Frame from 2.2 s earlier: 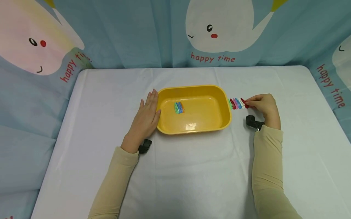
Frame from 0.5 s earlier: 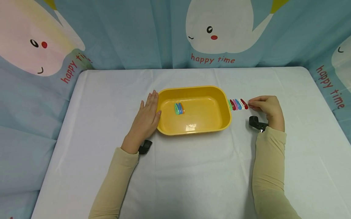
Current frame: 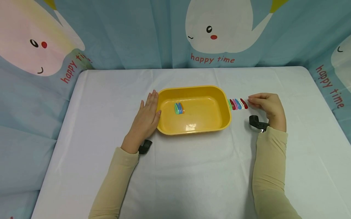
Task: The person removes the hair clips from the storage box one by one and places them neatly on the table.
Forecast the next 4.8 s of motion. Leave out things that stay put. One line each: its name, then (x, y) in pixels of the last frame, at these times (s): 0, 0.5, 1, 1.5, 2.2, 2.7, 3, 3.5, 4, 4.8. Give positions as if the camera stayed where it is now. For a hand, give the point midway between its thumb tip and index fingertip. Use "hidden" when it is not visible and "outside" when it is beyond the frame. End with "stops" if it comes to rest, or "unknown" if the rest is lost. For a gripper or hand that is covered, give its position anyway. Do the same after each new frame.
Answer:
right hand: (248, 98) (245, 93) (242, 90) (238, 91) (222, 93) (209, 92) (203, 93) (191, 95) (185, 97) (181, 104)

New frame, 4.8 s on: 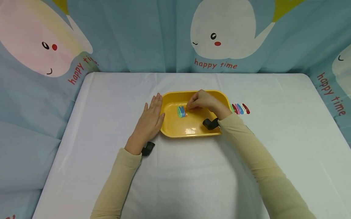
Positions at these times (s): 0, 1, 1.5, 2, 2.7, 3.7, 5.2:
orange hair clip: (186, 112) (186, 112) (188, 112) (190, 112) (192, 110) (194, 104) (210, 101)
right hand: (184, 107) (182, 112) (183, 113) (185, 112) (188, 112) (192, 103) (209, 102)

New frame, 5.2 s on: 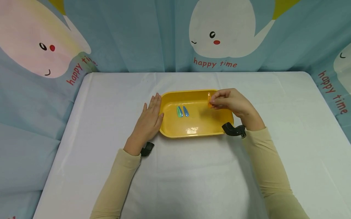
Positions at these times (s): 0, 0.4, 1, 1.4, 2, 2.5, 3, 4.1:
orange hair clip: (210, 101) (217, 102) (226, 102) (234, 100) (245, 99) (249, 99) (254, 101) (252, 108)
right hand: (208, 102) (215, 101) (225, 102) (233, 100) (244, 99) (249, 99) (254, 101) (250, 107)

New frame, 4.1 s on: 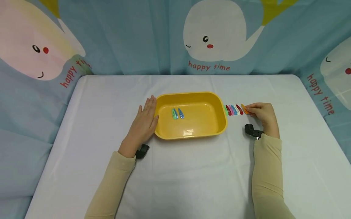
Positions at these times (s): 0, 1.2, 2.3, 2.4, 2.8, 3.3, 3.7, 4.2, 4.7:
right hand: (243, 108) (242, 108) (246, 102) (246, 101) (245, 98) (242, 96) (235, 97) (224, 98) (208, 98)

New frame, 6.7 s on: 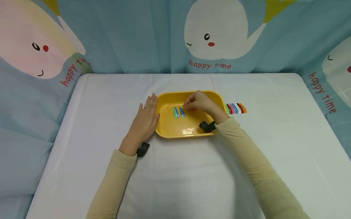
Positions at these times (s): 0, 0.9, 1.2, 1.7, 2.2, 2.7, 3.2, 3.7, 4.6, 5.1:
blue hair clip: (182, 113) (181, 112) (183, 112) (183, 114) (183, 111) (187, 110) (192, 108) (199, 106) (208, 104) (214, 102)
right hand: (181, 107) (179, 111) (180, 112) (180, 113) (180, 111) (185, 109) (191, 108) (197, 107) (207, 104) (213, 102)

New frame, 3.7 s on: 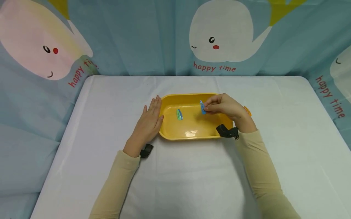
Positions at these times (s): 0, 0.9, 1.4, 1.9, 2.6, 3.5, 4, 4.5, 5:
blue hair clip: (203, 108) (212, 106) (218, 104) (223, 103) (230, 102) (239, 102) (243, 101) (248, 102) (250, 104)
right hand: (201, 109) (211, 107) (217, 105) (222, 104) (229, 102) (238, 101) (243, 102) (248, 102) (251, 104)

